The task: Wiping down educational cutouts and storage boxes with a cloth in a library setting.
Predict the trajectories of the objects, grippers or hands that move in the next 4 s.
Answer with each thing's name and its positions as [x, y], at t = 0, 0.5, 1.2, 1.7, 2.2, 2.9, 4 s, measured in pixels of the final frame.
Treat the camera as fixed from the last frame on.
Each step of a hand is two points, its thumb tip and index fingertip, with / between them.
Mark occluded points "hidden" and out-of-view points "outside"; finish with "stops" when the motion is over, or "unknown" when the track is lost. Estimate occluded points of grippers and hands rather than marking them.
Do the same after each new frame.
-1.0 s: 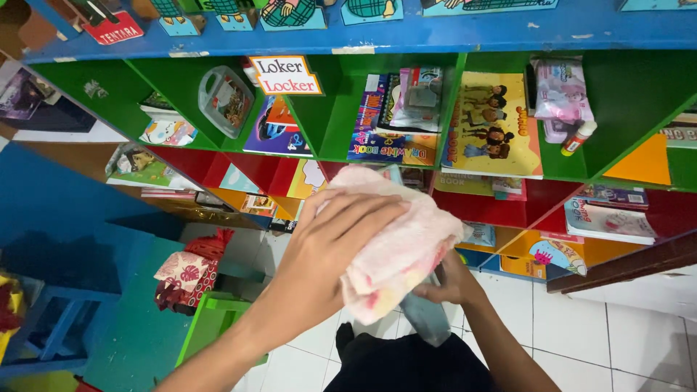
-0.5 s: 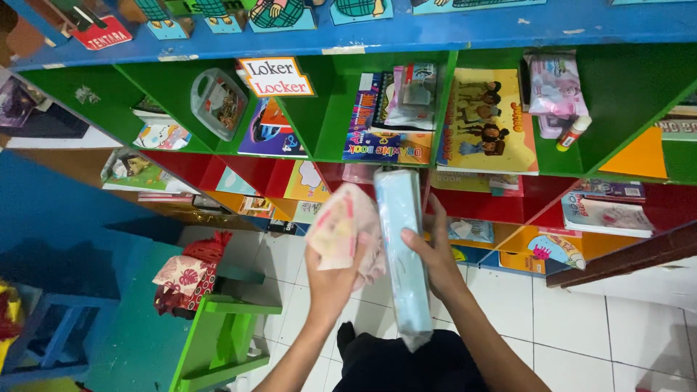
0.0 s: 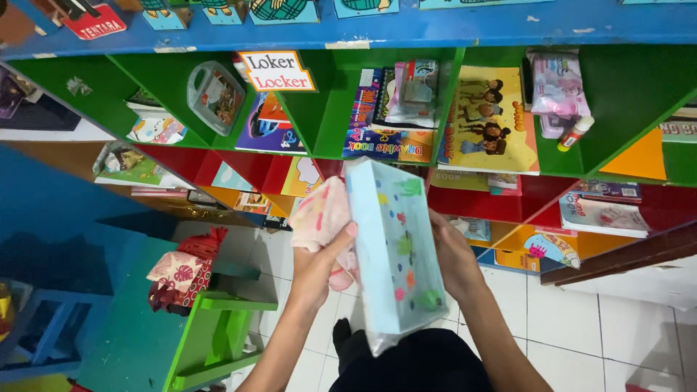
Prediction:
pale pink patterned cloth: [325, 225] [325, 206] [393, 242] [358, 249] [314, 231] [389, 194] [362, 217]
light blue aquarium craft box with fish: [395, 250] [402, 241] [433, 194] [447, 186] [417, 200] [423, 258] [439, 187]
left hand: [364, 225]/[335, 199] [352, 208]/[323, 183] [393, 261]/[400, 216] [382, 248]/[355, 217] [350, 233]/[323, 201] [389, 203]/[384, 157] [370, 246]/[365, 212]
right hand: [436, 226]/[419, 205] [439, 229]/[437, 203] [464, 202]/[440, 194] [474, 211]/[469, 194] [523, 206]/[494, 166] [484, 206]/[453, 198] [479, 208]/[455, 192]

